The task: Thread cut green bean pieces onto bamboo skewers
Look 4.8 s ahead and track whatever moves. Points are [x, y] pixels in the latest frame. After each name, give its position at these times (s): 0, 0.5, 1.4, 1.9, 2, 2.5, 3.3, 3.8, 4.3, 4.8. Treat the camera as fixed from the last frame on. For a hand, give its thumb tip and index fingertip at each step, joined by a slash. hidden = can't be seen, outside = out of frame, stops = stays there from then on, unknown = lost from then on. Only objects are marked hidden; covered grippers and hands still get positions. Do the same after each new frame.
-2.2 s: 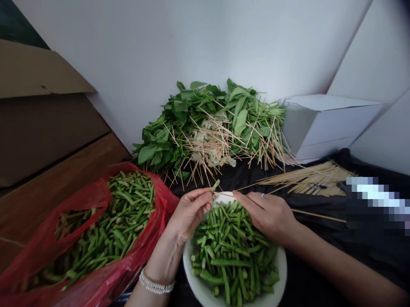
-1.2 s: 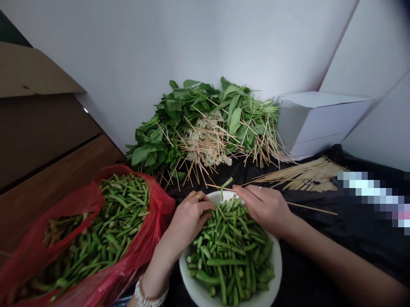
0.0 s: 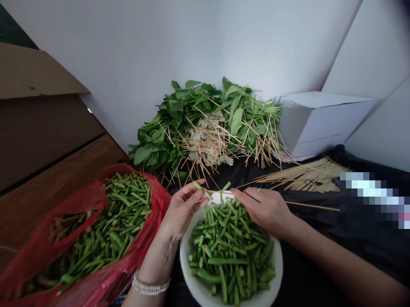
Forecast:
bamboo skewer: [274, 200] [273, 202] [273, 206] [273, 200] [274, 200] [274, 197] [273, 202] [273, 203] [273, 204] [274, 209]
green bean piece: [224, 190] [224, 190] [224, 192] [228, 186] [228, 185] [231, 181] [227, 188] [227, 188] [226, 189] [224, 193]
green bean piece: [203, 190] [205, 192] [218, 197] [223, 191] [222, 190] [226, 184] [221, 192] [221, 193] [220, 195] [219, 198]
green bean piece: hidden hidden hidden hidden hidden [208, 190] [205, 187] [207, 187] [206, 189] [214, 195]
left hand: [205, 191]/[204, 182] [206, 194]/[202, 189] [218, 204]/[217, 196] [203, 213]/[220, 203] [209, 214]/[219, 208] [206, 193]/[205, 188] [204, 190]/[204, 184] [209, 192]/[206, 186] [206, 194]/[204, 189] [217, 202]/[213, 197]
right hand: [246, 199]/[233, 192] [246, 201]/[233, 194] [242, 205]/[231, 197] [246, 196]/[236, 190] [246, 196]/[235, 190] [249, 193]/[237, 186] [246, 199]/[234, 192] [245, 200]/[234, 194] [246, 203]/[233, 195] [241, 208]/[230, 201]

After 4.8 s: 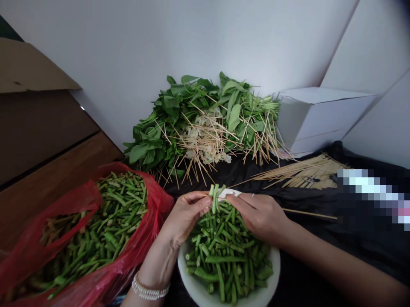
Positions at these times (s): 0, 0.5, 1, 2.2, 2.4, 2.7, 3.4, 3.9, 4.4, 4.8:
bamboo skewer: [272, 207] [269, 203] [269, 200] [268, 199] [268, 200] [269, 202] [268, 207] [269, 200] stops
green bean piece: [221, 191] [231, 187] [232, 186] [232, 186] [232, 186] [232, 187] [227, 194] [232, 186] [238, 179] [236, 182]
green bean piece: [216, 197] [226, 192] [228, 190] [228, 191] [228, 191] [228, 193] [223, 199] [228, 190] [234, 183] [232, 186]
green bean piece: [211, 194] [222, 190] [223, 188] [223, 189] [223, 189] [223, 190] [218, 197] [224, 187] [230, 180] [228, 182]
green bean piece: hidden hidden hidden [198, 193] [198, 193] [200, 194] [214, 201] [218, 192] [223, 184] [221, 188]
green bean piece: hidden hidden hidden hidden hidden hidden hidden hidden [211, 202] [205, 186]
left hand: [214, 201]/[210, 196] [214, 202]/[215, 201] [206, 217]/[210, 218] [200, 189]/[199, 186] [201, 190]/[199, 187] [202, 190]/[199, 188] [217, 201]/[217, 197] [194, 216]/[213, 209] [209, 205]/[214, 200] [209, 196]/[208, 190]
right hand: [238, 207]/[227, 199] [242, 201]/[230, 194] [244, 196]/[233, 192] [247, 197]/[233, 192] [246, 197]/[233, 194] [246, 199]/[232, 195] [239, 205]/[227, 201] [247, 196]/[233, 192] [248, 190]/[236, 184] [247, 193]/[234, 188]

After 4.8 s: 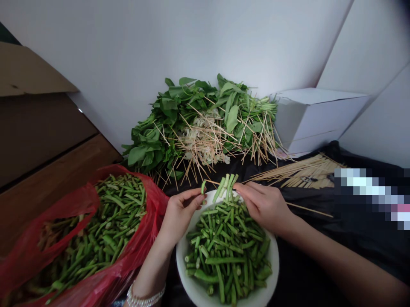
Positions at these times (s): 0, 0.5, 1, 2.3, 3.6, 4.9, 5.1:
bamboo skewer: [269, 198] [268, 202] [267, 203] [264, 204] [269, 198] [266, 201] [266, 201]
green bean piece: [234, 182] [230, 189] [229, 190] [227, 194] [233, 185] [229, 189] [229, 189]
green bean piece: [230, 187] [225, 193] [224, 194] [223, 198] [229, 189] [225, 194] [225, 195]
green bean piece: [226, 183] [221, 190] [221, 191] [219, 196] [225, 185] [221, 191] [221, 191]
green bean piece: [219, 189] [216, 196] [215, 197] [214, 201] [220, 191] [216, 196] [216, 196]
green bean piece: [203, 188] [199, 189] [202, 189] [204, 194] [218, 186] [213, 192] [213, 193]
left hand: [208, 197]/[206, 191] [201, 193]/[200, 187] [203, 194]/[201, 189] [208, 200]/[206, 198] [208, 213]/[214, 212] [198, 192]/[196, 187] [200, 194]/[198, 189]
right hand: [245, 194]/[232, 189] [241, 198]/[229, 195] [240, 200]/[229, 197] [240, 204]/[226, 201] [244, 195]/[232, 191] [240, 199]/[229, 196] [240, 200]/[229, 196]

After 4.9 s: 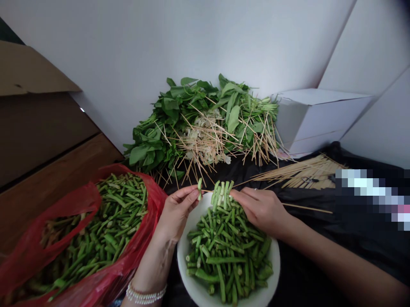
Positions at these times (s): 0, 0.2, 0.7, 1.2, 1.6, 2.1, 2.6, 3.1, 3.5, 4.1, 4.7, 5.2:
green bean piece: [230, 189] [230, 189] [228, 193] [228, 194] [234, 183] [233, 184] [232, 186] [235, 183] [231, 189] [230, 191] [232, 187] [230, 191]
green bean piece: [215, 192] [215, 193] [213, 195] [213, 197] [218, 185] [218, 187] [217, 187] [220, 184] [215, 191] [214, 194] [216, 190] [214, 194]
green bean piece: [199, 189] [201, 190] [206, 193] [209, 194] [215, 184] [215, 186] [213, 186] [216, 183] [212, 191] [212, 193] [213, 189] [210, 193]
left hand: [200, 191]/[198, 187] [201, 193]/[199, 188] [208, 199]/[206, 194] [211, 201]/[210, 196] [210, 201]/[207, 207] [210, 216]/[212, 216] [213, 218]/[213, 219] [200, 190]/[202, 189] [199, 190]/[200, 184] [205, 194]/[204, 187] [195, 188]/[196, 184] [200, 191]/[202, 189]

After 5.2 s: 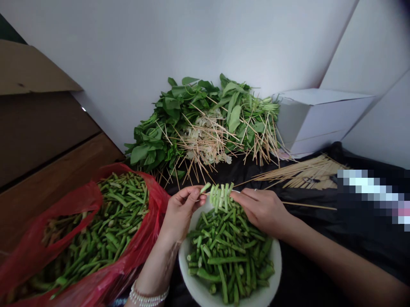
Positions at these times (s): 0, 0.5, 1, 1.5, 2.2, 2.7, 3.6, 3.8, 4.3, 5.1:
bamboo skewer: [271, 201] [271, 199] [271, 200] [272, 200] [270, 202] [239, 175] [272, 125] [271, 129] hidden hidden
bamboo skewer: hidden hidden hidden hidden hidden hidden hidden hidden [280, 174] [273, 185]
green bean piece: [231, 191] [232, 188] [232, 188] [232, 188] [230, 191] [207, 178] hidden hidden hidden hidden
green bean piece: [226, 196] [228, 193] [228, 194] [228, 194] [227, 196] [203, 180] hidden hidden hidden hidden
green bean piece: [222, 194] [224, 190] [224, 191] [224, 191] [222, 194] [200, 181] hidden hidden hidden hidden
green bean piece: [218, 198] [219, 195] [219, 195] [219, 195] [217, 198] [196, 185] hidden hidden hidden hidden
green bean piece: [215, 194] [216, 191] [217, 191] [216, 191] [215, 193] [193, 179] hidden hidden hidden hidden
green bean piece: [211, 193] [213, 190] [213, 190] [213, 190] [212, 192] [189, 180] hidden hidden hidden hidden
green bean piece: [204, 189] [205, 187] [202, 188] [202, 189] [209, 190] [185, 181] hidden hidden hidden hidden
left hand: [201, 190]/[203, 188] [204, 192]/[204, 186] [201, 190]/[202, 186] [203, 191]/[203, 186] [209, 196]/[206, 193] [194, 188]/[194, 186] [216, 202]/[217, 198] [216, 202]/[217, 198] [213, 199]/[215, 196] [224, 213]/[228, 219]
right hand: [242, 200]/[231, 198] [244, 198]/[232, 194] [243, 199]/[232, 195] [243, 198]/[232, 195] [242, 200]/[231, 197] [257, 175]/[245, 169] [267, 132]/[269, 131] [277, 128]/[278, 125] [275, 176]/[271, 179] [247, 186]/[234, 181]

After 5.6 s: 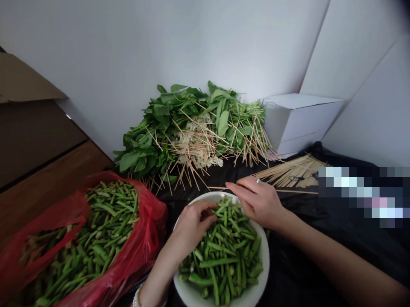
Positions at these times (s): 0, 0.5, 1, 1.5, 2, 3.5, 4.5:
bamboo skewer: [263, 190] [260, 195] [261, 197] [262, 200] [262, 205] stops
green bean piece: hidden [199, 196] [199, 195] [201, 196] [201, 199] [223, 196] [222, 199]
left hand: [216, 216]/[222, 209] [203, 203]/[206, 196] [204, 202]/[203, 195] [204, 202]/[202, 198] [206, 205]/[205, 203] [204, 206]/[203, 207] [198, 200]/[197, 195]
right hand: [240, 193]/[228, 185] [237, 200]/[224, 193] [236, 200]/[224, 193] [237, 202]/[224, 194] [235, 208]/[224, 200] [237, 200]/[226, 195] [235, 202]/[225, 197]

